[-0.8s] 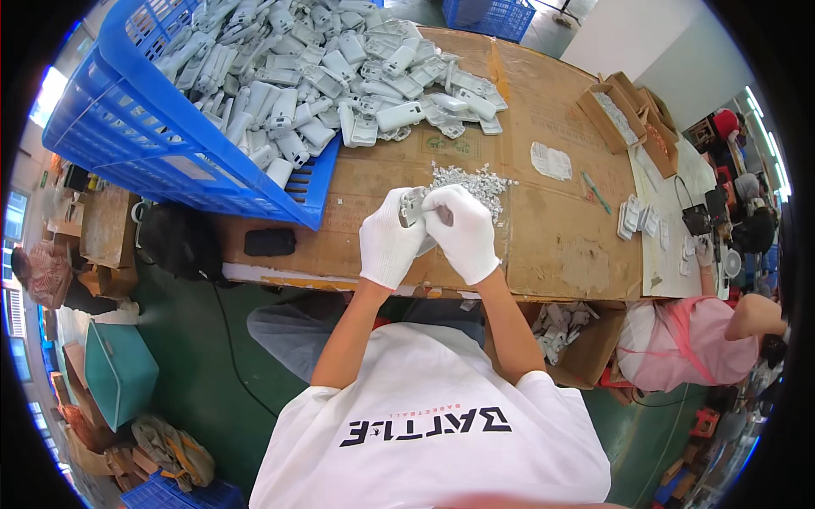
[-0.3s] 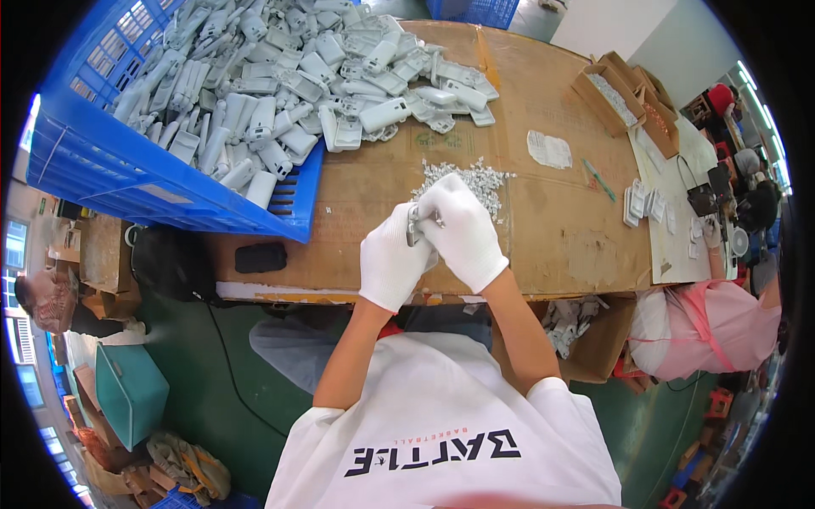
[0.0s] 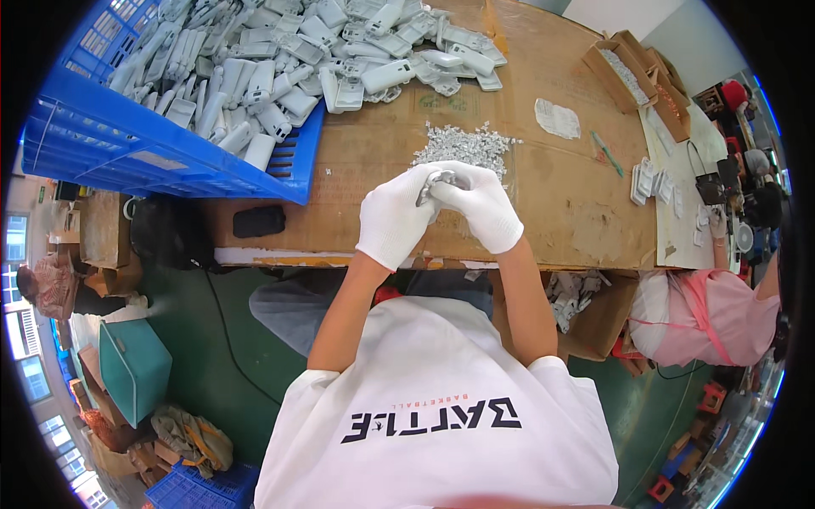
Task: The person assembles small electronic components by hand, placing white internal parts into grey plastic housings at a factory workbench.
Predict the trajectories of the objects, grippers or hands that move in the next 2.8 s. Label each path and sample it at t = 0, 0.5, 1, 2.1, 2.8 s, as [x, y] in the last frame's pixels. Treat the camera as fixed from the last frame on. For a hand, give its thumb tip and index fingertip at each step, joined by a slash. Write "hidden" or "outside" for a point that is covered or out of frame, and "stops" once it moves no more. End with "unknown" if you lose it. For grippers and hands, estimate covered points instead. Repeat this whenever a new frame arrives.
grey plastic housing: [433, 187] [425, 190] [431, 194] [464, 197] [500, 208]
left hand: [432, 200]/[440, 171] [426, 204]/[427, 178] [435, 205]/[435, 187] [462, 205]/[462, 187] [495, 216]/[500, 197]
right hand: [434, 188]/[422, 177] [425, 187]/[418, 173] [438, 200]/[427, 179] [458, 199]/[455, 186] [494, 208]/[492, 198]

